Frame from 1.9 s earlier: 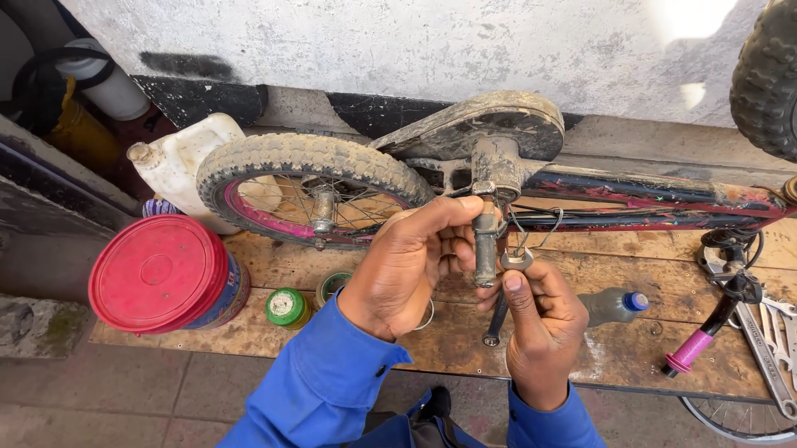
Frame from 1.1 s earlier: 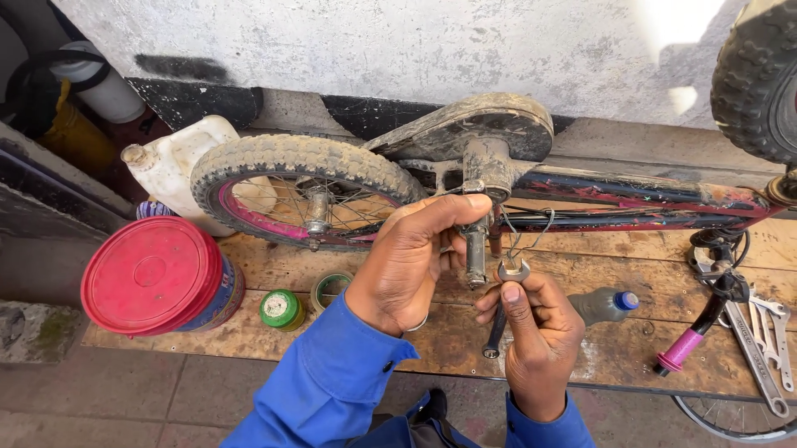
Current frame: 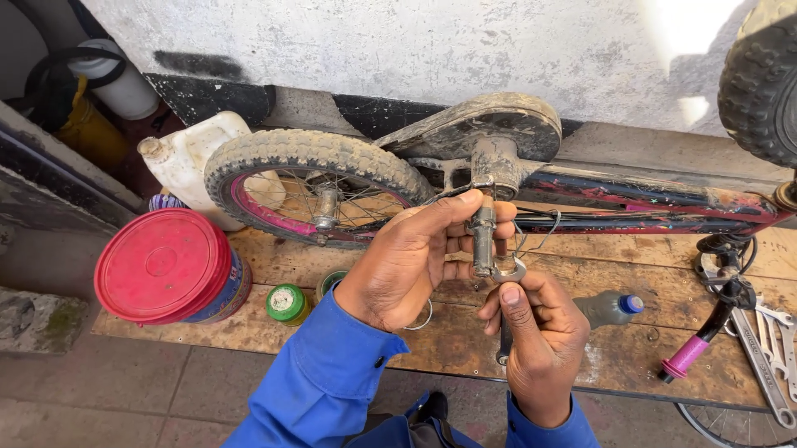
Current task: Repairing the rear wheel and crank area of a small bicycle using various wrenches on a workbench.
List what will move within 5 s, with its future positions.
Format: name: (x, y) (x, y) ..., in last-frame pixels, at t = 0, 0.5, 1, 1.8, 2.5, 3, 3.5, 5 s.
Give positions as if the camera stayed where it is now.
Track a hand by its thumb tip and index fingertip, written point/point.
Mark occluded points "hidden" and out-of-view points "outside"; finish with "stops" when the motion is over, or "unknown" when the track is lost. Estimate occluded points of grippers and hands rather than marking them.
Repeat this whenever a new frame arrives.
silver combination wrench: (506, 314) (510, 317) (509, 319) (520, 307) (492, 323) (507, 319) (502, 325) (510, 317)
left hand: (474, 196)/(511, 212) (471, 198)/(504, 209) (467, 201)/(503, 210) (476, 197)/(487, 217) (474, 200)/(502, 213) (487, 193)/(470, 228) (488, 200)/(465, 231) (472, 198)/(505, 206)
right hand: (510, 285)/(494, 296) (512, 285)/(495, 286) (513, 291)/(494, 289) (525, 275)/(508, 282) (496, 273)/(450, 275) (508, 272)/(469, 271) (503, 279)/(451, 286) (499, 276)/(472, 278)

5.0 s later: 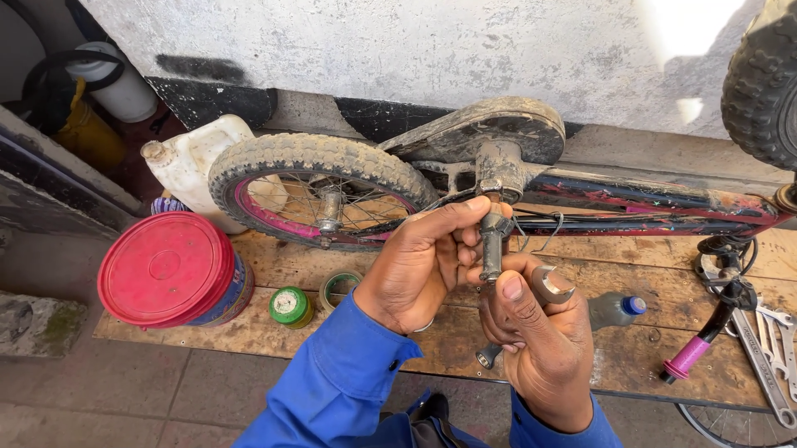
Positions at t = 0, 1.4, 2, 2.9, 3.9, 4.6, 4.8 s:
silver combination wrench: (519, 321) (462, 294) (470, 326) (480, 302) hidden (609, 175) (608, 170)
grey metal pedal spindle: (493, 243) (424, 295) (421, 303) (428, 343) stops
black bicycle crank: (501, 195) (501, 195) (501, 195) (501, 195) (516, 204) (502, 199) (520, 193)
thin metal ring: (416, 314) (416, 314) (416, 314) (415, 301) (406, 289) stops
left hand: (480, 203)/(511, 210) (427, 304)/(423, 291) (423, 344)/(419, 323) (408, 300)/(403, 298) (589, 265)/(573, 252) (530, 213)/(504, 205) (555, 210)/(536, 213)
right hand: (508, 281)/(481, 282) (443, 284)/(434, 301) (445, 314)/(446, 308) (477, 299)/(473, 295) (554, 264)/(547, 274) (579, 163)/(600, 184) (581, 159)/(612, 196)

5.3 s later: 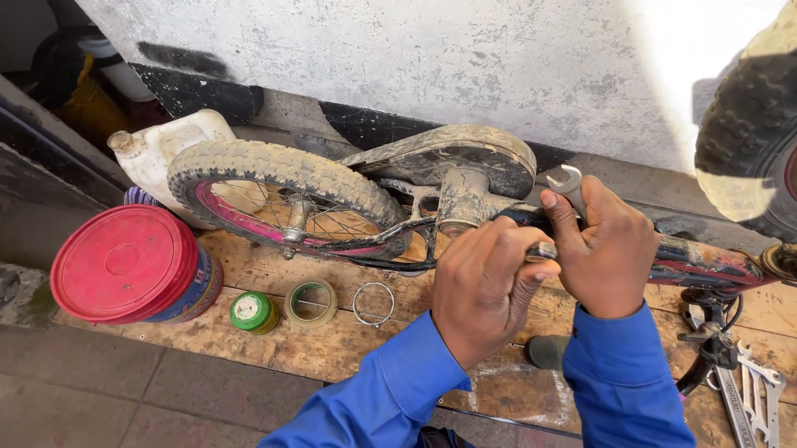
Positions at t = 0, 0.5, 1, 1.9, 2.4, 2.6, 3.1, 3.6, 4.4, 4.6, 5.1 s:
silver combination wrench: (573, 199) (566, 152) (483, 79) (507, 56) (500, 79) (478, 39) (489, 66) (476, 90) (471, 96) (484, 111) (503, 132)
grey metal pedal spindle: hidden (429, 49) (417, 38) (416, 32) (422, 39) (418, 34) (427, 29) (418, 31) stops
black bicycle crank: (473, 236) (458, 244) stops
left hand: (550, 269)/(540, 243) (525, 305)/(507, 302) (425, 91)/(404, 60) (432, 21)/(446, 66) (438, 37)/(447, 73) (433, 36)/(444, 69) (443, 31)/(455, 68) (437, 33)/(439, 70) (440, 39)/(435, 71) (443, 47)/(427, 80) (442, 50)/(421, 81)
right hand: (548, 193)/(595, 234) (551, 151)/(541, 182) (482, 83)/(475, 70) (472, 64)/(440, 54) (485, 43)/(542, 98) outside/(509, 26) outside/(488, 57) (472, 38)/(461, 90) (478, 79)/(445, 119) (478, 74)/(452, 101) (519, 150)/(497, 144)

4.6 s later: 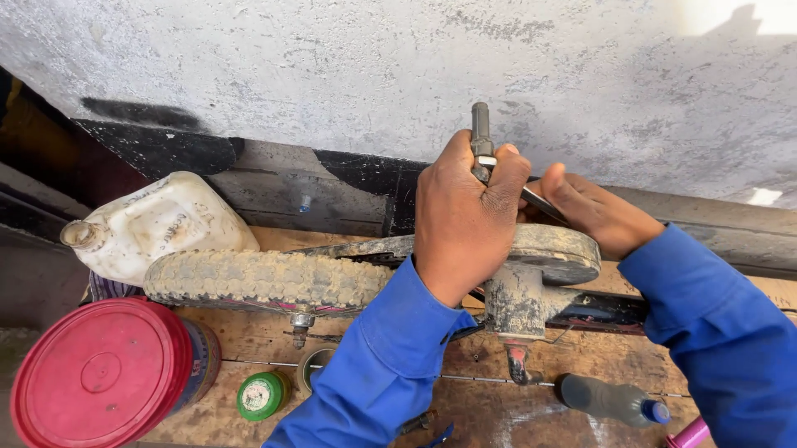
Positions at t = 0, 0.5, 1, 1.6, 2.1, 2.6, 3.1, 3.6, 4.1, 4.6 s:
silver combination wrench: (542, 203) (552, 209) (518, 163) (452, 144) (416, 120) (511, 136) (596, 150) (537, 161) (602, 171) (602, 207)
grey metal pedal spindle: (482, 133) (478, 139) (476, 138) (494, 133) (483, 126) (497, 125) stops
left hand: (507, 150)/(484, 187) (510, 159)/(479, 191) (509, 163)/(476, 187) (521, 174)/(483, 165) (510, 177)/(438, 159) (523, 171)/(482, 131) (530, 176)/(483, 144) (538, 179)/(502, 173) (489, 138)/(521, 153) (511, 135)/(517, 149)
right hand: (545, 174)/(489, 175) (579, 236)/(543, 219) (511, 205)/(523, 207) (413, 143)/(379, 128) (374, 115)/(318, 77) unknown

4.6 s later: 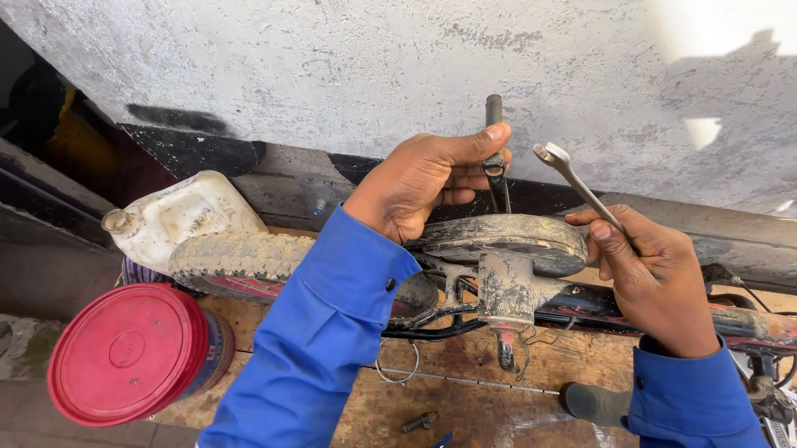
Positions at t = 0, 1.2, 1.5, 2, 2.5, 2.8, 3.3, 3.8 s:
silver combination wrench: (594, 203) (585, 205) (604, 192) (595, 189) (528, 162) (511, 154) (417, 86) hidden
left hand: (500, 131)/(511, 147) (484, 146)/(517, 153) (491, 134)/(501, 146) (485, 137)/(509, 144) (469, 152)/(514, 153) (476, 166)/(502, 157) (487, 127)/(484, 111) (539, 91)/(558, 99)
right hand: (593, 223)/(568, 221) (593, 225)/(573, 221) (615, 216)/(602, 207) (625, 197)/(630, 190) (515, 205)/(508, 204) (477, 189)/(476, 196) (519, 124)/(514, 94) (666, 18)/(584, 23)

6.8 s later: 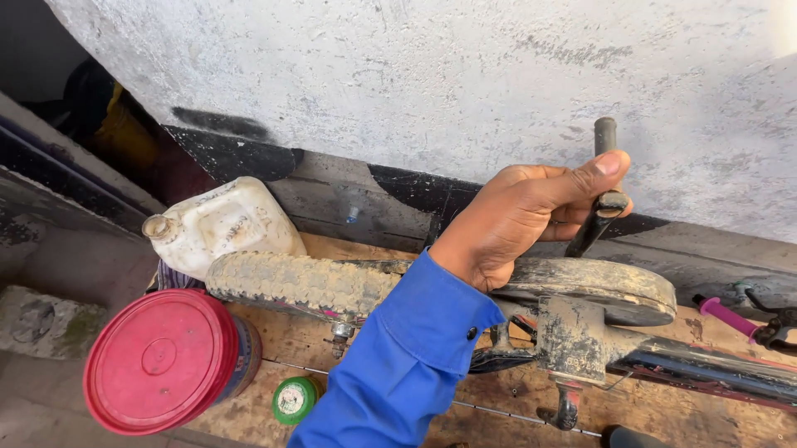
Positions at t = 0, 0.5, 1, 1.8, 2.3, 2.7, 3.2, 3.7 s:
silver combination wrench: hidden (754, 234) (765, 183) (710, 190) (788, 235) (737, 264) (722, 266) (722, 279)
grey metal pedal spindle: (606, 152) (597, 140) (610, 145) (613, 142) (625, 145) (630, 146) stops
black bicycle crank: (567, 406) (560, 391) (561, 394) stops
left hand: (615, 165)/(574, 206) (607, 157)/(622, 172) (601, 167)/(584, 163) (604, 162)/(589, 140) (631, 163)/(627, 158) (646, 156)/(583, 190) (629, 165)/(643, 179) (652, 165)/(641, 183)

